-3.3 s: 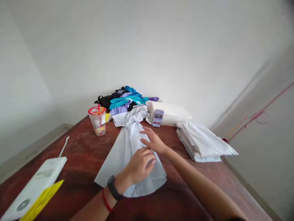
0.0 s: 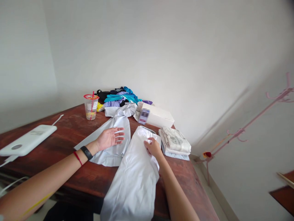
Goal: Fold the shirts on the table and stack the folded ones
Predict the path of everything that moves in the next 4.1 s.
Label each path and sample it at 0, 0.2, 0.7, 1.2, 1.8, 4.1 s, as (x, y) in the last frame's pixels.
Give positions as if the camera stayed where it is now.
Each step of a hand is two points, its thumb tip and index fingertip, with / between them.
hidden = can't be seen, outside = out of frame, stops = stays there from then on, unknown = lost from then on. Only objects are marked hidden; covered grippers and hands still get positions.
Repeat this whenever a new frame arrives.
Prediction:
white collared shirt: (136, 175) (136, 176) (135, 176) (135, 176) (134, 176) (116, 161)
left hand: (117, 127)/(125, 131) (117, 128)/(125, 131) (118, 129)/(124, 130) (119, 130)/(124, 131) (124, 134)/(128, 135) (92, 129)/(97, 119)
right hand: (145, 142)/(147, 140) (140, 144)/(143, 147) (144, 141)/(144, 144) (152, 136)/(154, 133) (135, 147)/(133, 150) (154, 136)/(156, 141)

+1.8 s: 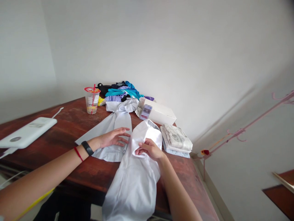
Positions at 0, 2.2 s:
white collared shirt: (136, 172) (118, 156)
left hand: (126, 130)/(130, 130) (94, 123)/(99, 114)
right hand: (138, 144)/(136, 146) (156, 132)/(158, 138)

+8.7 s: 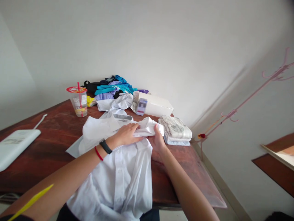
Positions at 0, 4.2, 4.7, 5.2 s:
white collared shirt: (122, 165) hidden (128, 160) (132, 161)

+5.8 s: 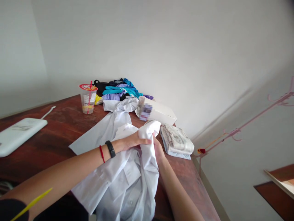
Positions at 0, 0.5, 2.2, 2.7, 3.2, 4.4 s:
white collared shirt: (128, 172) (132, 170) (156, 160) (125, 130) (117, 122) (120, 144)
left hand: (152, 142)/(152, 136) (143, 126)/(143, 124) (153, 154)/(155, 147) unknown
right hand: (153, 132)/(145, 135) (148, 135)/(146, 133) (148, 136)/(147, 136) (158, 131)/(153, 135) (140, 141)/(139, 140) (140, 142)/(139, 141)

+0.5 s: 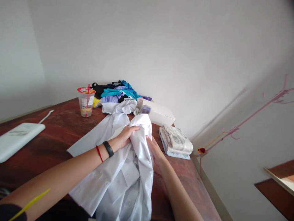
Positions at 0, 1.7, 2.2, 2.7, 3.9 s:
white collared shirt: (126, 171) (150, 160) (122, 132) (115, 124) (118, 147)
left hand: (141, 128)/(141, 126) (151, 155)/(153, 148) unknown
right hand: (146, 136)/(144, 134) (146, 137)/(145, 137) (156, 131)/(151, 136) (139, 142)/(137, 142) (139, 143)/(137, 143)

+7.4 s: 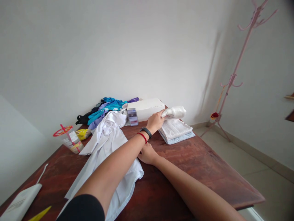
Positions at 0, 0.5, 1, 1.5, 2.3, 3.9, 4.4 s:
folded cream shirt with grey print: (174, 112) (154, 134) (146, 130) stops
left hand: (166, 117)/(166, 110) (130, 124)/(133, 123) (126, 141)/(126, 139) (136, 155)/(135, 139) (136, 155)/(135, 140) unknown

